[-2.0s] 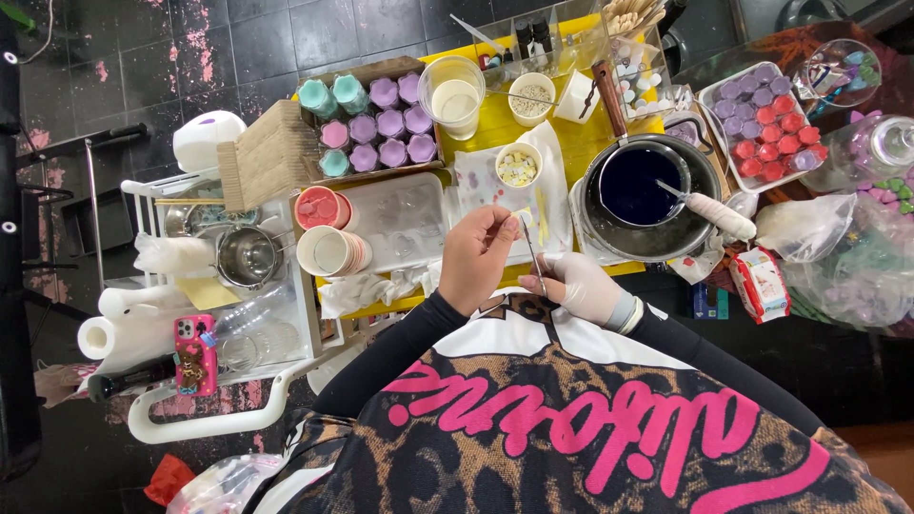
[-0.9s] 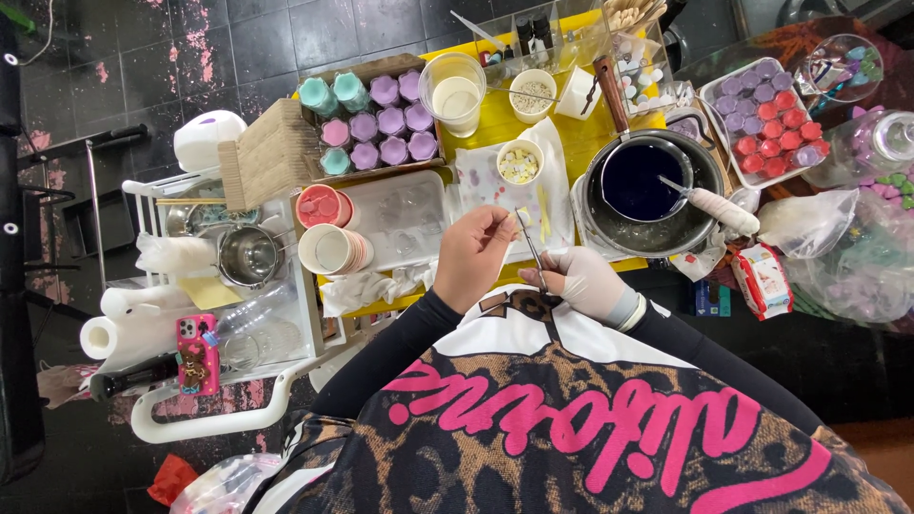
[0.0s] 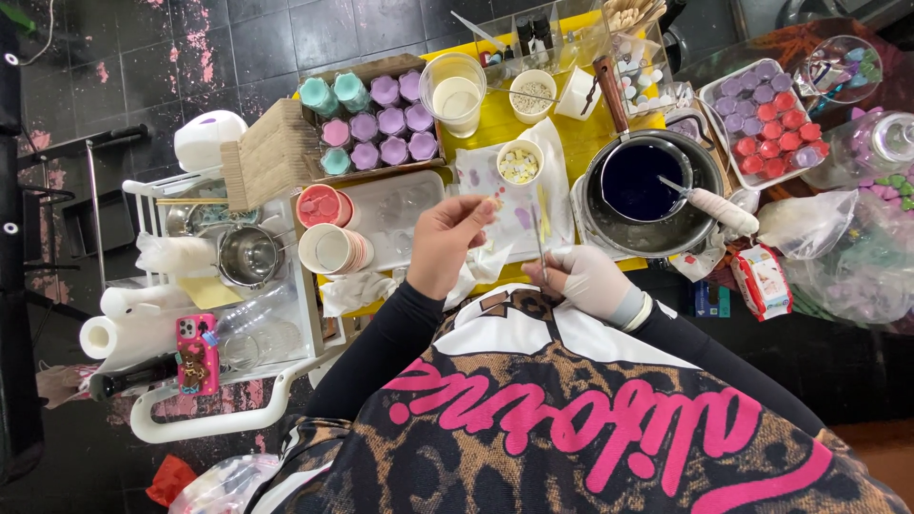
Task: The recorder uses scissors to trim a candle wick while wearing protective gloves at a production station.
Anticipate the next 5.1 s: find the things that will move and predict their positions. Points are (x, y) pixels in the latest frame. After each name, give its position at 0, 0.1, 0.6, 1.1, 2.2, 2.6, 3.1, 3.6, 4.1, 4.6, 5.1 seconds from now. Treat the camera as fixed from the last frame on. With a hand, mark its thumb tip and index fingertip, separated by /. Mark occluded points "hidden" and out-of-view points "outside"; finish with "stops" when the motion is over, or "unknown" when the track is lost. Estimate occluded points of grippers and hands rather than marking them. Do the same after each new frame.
small metal scissors: (543, 260) (548, 250) (552, 241) (553, 241) (528, 261) (528, 251) (521, 215) (523, 211) (530, 220) (540, 231) (539, 244)
pale yellow strip of wick stickers: (494, 203) (506, 218) (521, 245) (519, 240) (517, 221) (519, 210) (517, 182) (517, 203) (516, 226) (516, 253) (509, 249)
left hand: (486, 207)/(494, 205) (494, 221)/(502, 217) (495, 237)/(505, 239) (508, 243)/(509, 248) (507, 230)/(512, 231) (507, 219)/(513, 221) (512, 183)/(509, 188) (514, 177)/(508, 181) (500, 166)/(504, 159) (512, 257)/(507, 205) (522, 269)/(511, 213)
right hand: (529, 273)/(535, 287) (534, 258)/(526, 264) (534, 250)/(535, 258) (536, 249)/(538, 260) (516, 288)/(531, 291) (517, 272)/(522, 283) (511, 224)/(524, 245) (519, 223)/(513, 230) (518, 238)/(532, 260) (530, 247)/(525, 262) (526, 262)/(527, 274)

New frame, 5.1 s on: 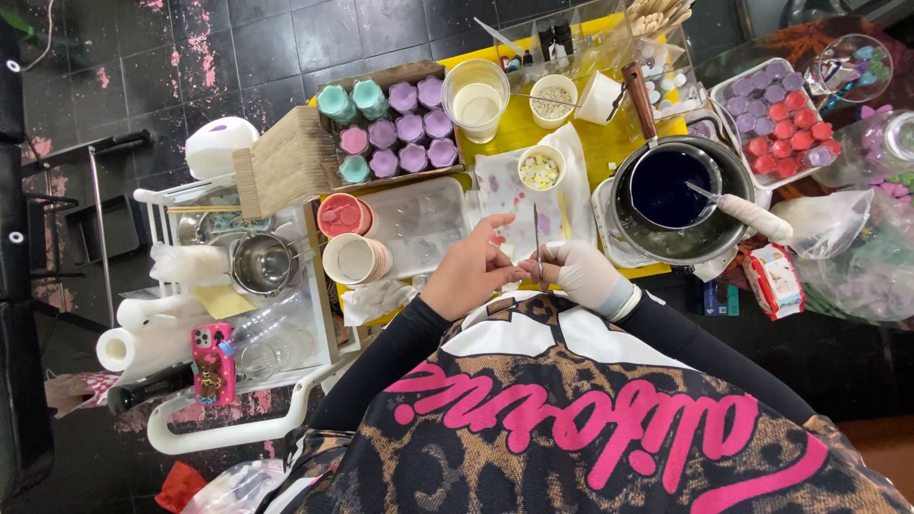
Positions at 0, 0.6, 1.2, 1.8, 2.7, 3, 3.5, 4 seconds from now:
small metal scissors: (538, 247) (550, 241) (533, 264) (531, 261) (527, 247) (525, 218) (527, 213) (531, 226)
pale yellow strip of wick stickers: (508, 253) (514, 236) (518, 222) (522, 223) (518, 210) (521, 187) hidden hidden
left hand: (522, 273)/(510, 217) (506, 237)/(509, 247) (508, 224)/(508, 232) (512, 226)/(512, 234) (511, 213)/(509, 220) (516, 184)/(513, 194) (520, 176)/(513, 181) (501, 174)/(501, 167)
right hand: (526, 266)/(527, 277) (534, 252)/(539, 267) (522, 288)/(530, 292) (522, 288)/(532, 292) (518, 269)/(534, 284) (518, 230)/(536, 254) (524, 224)/(515, 225) (521, 238)/(536, 259)

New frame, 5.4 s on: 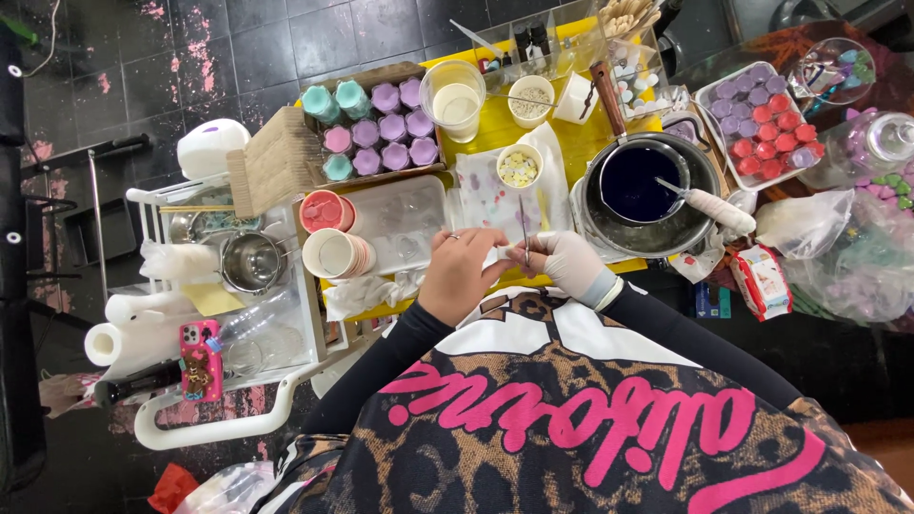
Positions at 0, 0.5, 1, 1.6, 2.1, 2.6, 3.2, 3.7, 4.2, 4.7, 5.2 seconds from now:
small metal scissors: (526, 238) (524, 242) (523, 261) (523, 259) (522, 259) (522, 257) (520, 250) (522, 249) (518, 256) (542, 236) (542, 235)
pale yellow strip of wick stickers: (503, 251) (504, 250) (503, 215) (513, 217) (511, 216) (511, 215) (509, 211) (513, 214) (504, 220) (508, 224) (516, 238)
left hand: (508, 263)/(502, 244) (497, 256)/(492, 255) (495, 217)/(497, 222) (505, 221)/(503, 228) (504, 221)/(502, 228) (503, 219)/(499, 227) (501, 218)/(498, 224) (503, 220)/(499, 224) (502, 223)/(502, 221) (491, 225)/(500, 225) (505, 245)/(508, 249)
right hand: (516, 254)/(512, 262) (516, 257)/(519, 265) (515, 288)/(527, 288) (513, 287)/(526, 286) (511, 287)/(523, 285) (511, 284)/(525, 287) (512, 277)/(526, 286) (511, 275)/(532, 289) (524, 276)/(532, 285) (525, 247)/(517, 249) (525, 247)/(527, 253)

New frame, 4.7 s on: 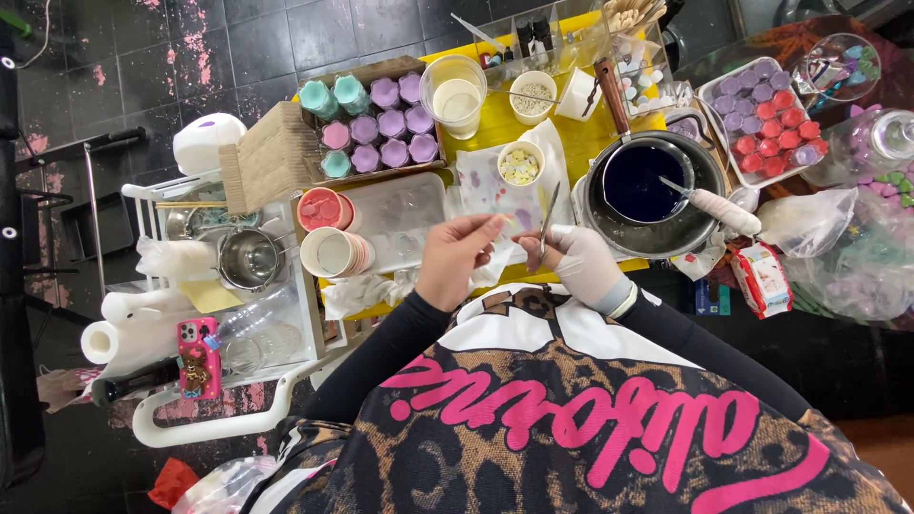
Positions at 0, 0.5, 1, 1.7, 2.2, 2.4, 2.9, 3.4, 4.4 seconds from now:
small metal scissors: (544, 233) (545, 232) (523, 251) (524, 249) (521, 250) (521, 250) (521, 249) (519, 216) (520, 215)
pale yellow strip of wick stickers: (510, 220) (517, 235) (504, 205) (513, 211) (514, 211) (513, 212) (514, 212) (515, 184) hidden
left hand: (493, 221)/(502, 221) (507, 241)/(510, 246) (492, 212)/(501, 214) (502, 220)/(507, 221) (501, 222)/(505, 222) (501, 221)/(504, 221) (501, 220)/(505, 220) (509, 184)/(510, 191) (504, 165)/(502, 163)
right hand: (527, 244)/(519, 246) (527, 243)/(529, 250) (513, 278)/(529, 281) (511, 276)/(527, 281) (510, 278)/(525, 282) (510, 279)/(528, 284) (510, 275)/(522, 282) (510, 229)/(524, 251) (513, 227)/(518, 241)

